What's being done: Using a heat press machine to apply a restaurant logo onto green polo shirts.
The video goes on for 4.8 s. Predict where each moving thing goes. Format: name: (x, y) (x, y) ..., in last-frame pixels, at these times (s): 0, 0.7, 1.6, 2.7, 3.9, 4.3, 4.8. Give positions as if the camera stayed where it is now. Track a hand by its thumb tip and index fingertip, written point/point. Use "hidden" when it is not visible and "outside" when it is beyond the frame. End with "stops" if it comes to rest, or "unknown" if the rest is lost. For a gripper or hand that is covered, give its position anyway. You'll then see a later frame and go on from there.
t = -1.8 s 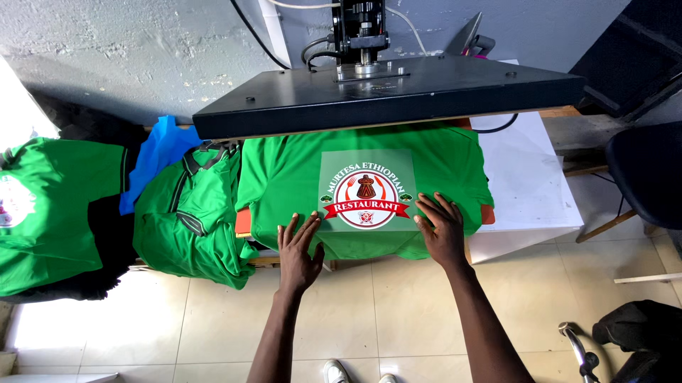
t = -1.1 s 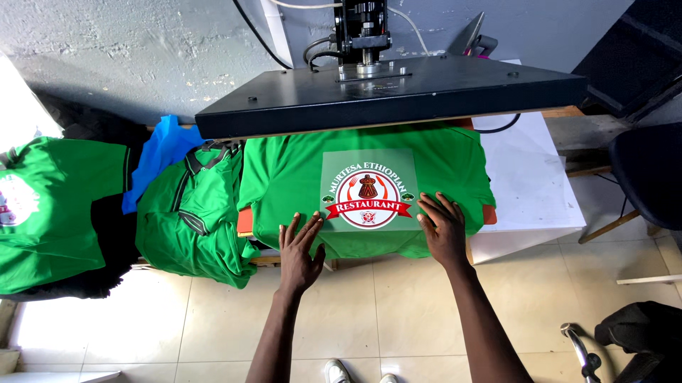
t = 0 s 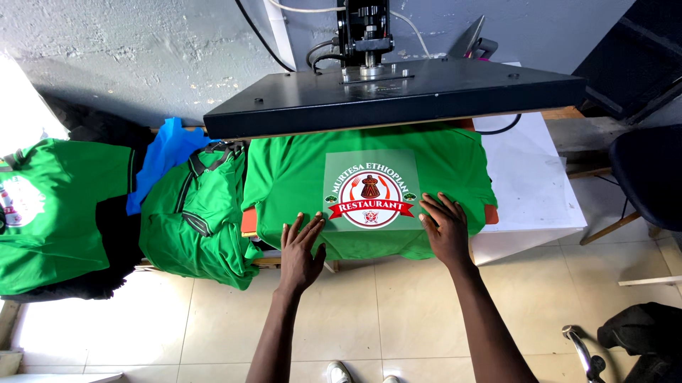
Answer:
left hand: (322, 249)/(325, 222) (310, 201)/(279, 190) (321, 203)/(282, 188) (322, 200)/(283, 187) (325, 219)/(325, 212) (324, 220)/(324, 213) (321, 215)/(320, 207)
right hand: (420, 215)/(417, 202) (418, 212)/(417, 200) (429, 200)/(454, 187) (420, 198)/(450, 186) (417, 205)/(416, 197) stops

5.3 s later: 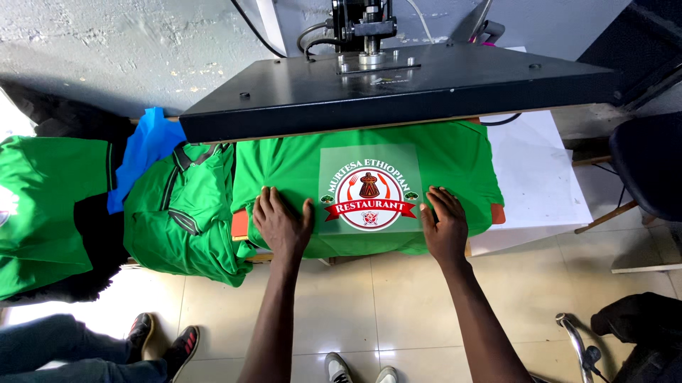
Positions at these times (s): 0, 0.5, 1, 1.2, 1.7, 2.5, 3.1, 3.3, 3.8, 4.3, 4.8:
right hand: (421, 205)/(425, 195) (436, 198)/(466, 186) (433, 197)/(457, 184) (431, 196)/(453, 183) (425, 195)/(453, 183) stops

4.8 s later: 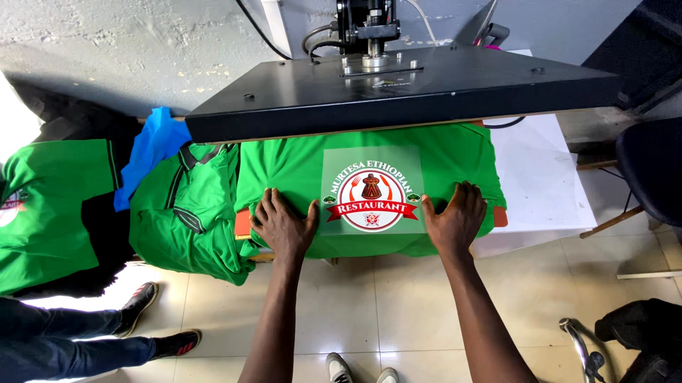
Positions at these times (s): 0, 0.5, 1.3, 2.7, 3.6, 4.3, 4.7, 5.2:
green polo shirt: (369, 191) (369, 191) (369, 195) (370, 193) (370, 199) (370, 228) (373, 254) (375, 275)
left hand: (317, 206)/(275, 191) (301, 220)/(269, 208) (283, 237)/(233, 243) (259, 221)/(261, 233) (281, 259)/(280, 256) (286, 326)/(278, 340) (267, 356)/(270, 366) (251, 369)/(256, 370)
right hand: (425, 198)/(457, 186) (441, 208)/(464, 197) (456, 228)/(499, 214) (482, 205)/(489, 215) (458, 245)/(462, 246) (452, 305)/(450, 302) (476, 342)/(476, 357) (498, 362)/(499, 382)

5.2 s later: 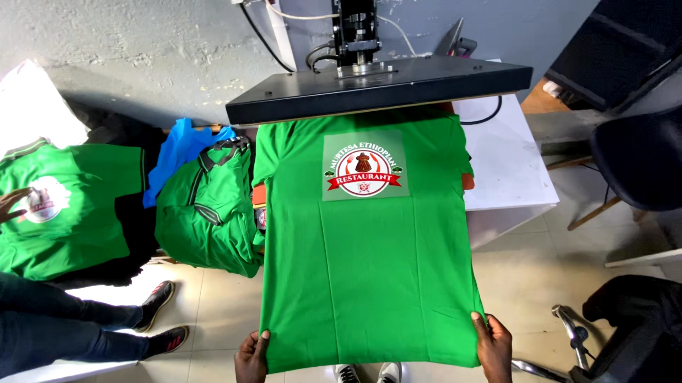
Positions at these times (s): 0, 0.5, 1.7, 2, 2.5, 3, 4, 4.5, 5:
green polo shirt: (365, 232) (363, 235) (363, 224) (356, 170) stops
left hand: (266, 331)/(269, 333) (258, 336)/(262, 336) (276, 329)/(276, 334) (286, 286)/(285, 282) (320, 210)/(320, 193) (322, 214)/(326, 200) stops
right hand: (475, 314)/(477, 332) (483, 320)/(482, 324) (467, 314)/(468, 320) (451, 263)/(451, 260) (406, 184)/(403, 173) stops

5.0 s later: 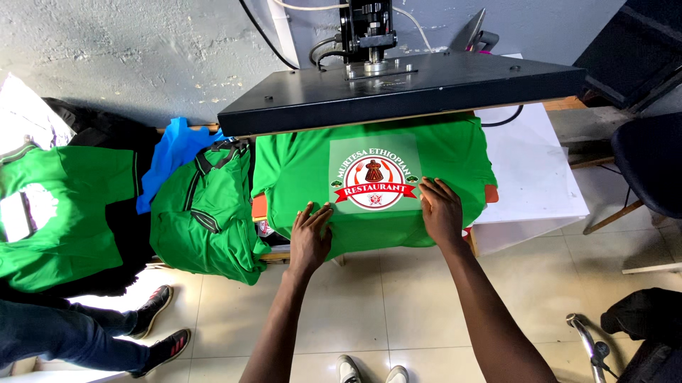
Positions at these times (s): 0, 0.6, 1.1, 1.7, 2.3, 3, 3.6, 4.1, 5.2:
green polo shirt: (373, 185) (373, 185) (374, 185) (374, 199) (375, 238) (378, 250) stops
left hand: (328, 229)/(333, 212) (327, 227)/(333, 210) (287, 228)/(257, 218) (307, 275)/(306, 274) (279, 324)/(276, 343) (270, 344)/(265, 360) (265, 348)/(267, 358) stops
right hand: (423, 197)/(419, 186) (424, 195)/(422, 185) (460, 209)/(496, 202) (440, 267)/(444, 265) (477, 304)/(485, 325) (492, 321)/(488, 331) (497, 324)/(494, 334) stops

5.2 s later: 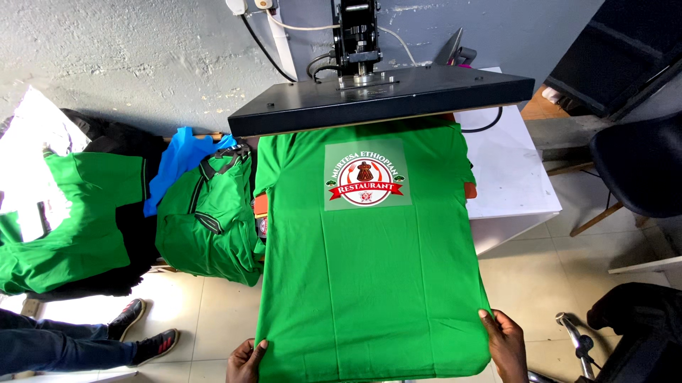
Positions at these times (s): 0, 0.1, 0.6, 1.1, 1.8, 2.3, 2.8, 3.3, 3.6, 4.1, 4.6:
green polo shirt: (368, 242) (368, 242) (368, 242) (368, 242) (369, 243) (368, 244) (368, 243) (369, 241) (366, 236) (361, 170) (361, 170)
left hand: (266, 340)/(267, 345) (266, 340)/(268, 344) (268, 339)/(268, 345) (268, 341)/(268, 345) (267, 344)/(268, 346) (267, 346)/(267, 346) (267, 346)/(268, 346) (272, 344)/(271, 345) (277, 342)/(271, 351) (336, 229)/(337, 214) outside
right hand: (481, 312)/(479, 321) (481, 312)/(480, 324) (480, 311)/(479, 324) (480, 312)/(478, 322) (481, 314)/(480, 321) (480, 316)/(479, 319) (476, 320)/(477, 320) (475, 317)/(474, 325) (468, 315)/(469, 324) (425, 201)/(420, 204) outside

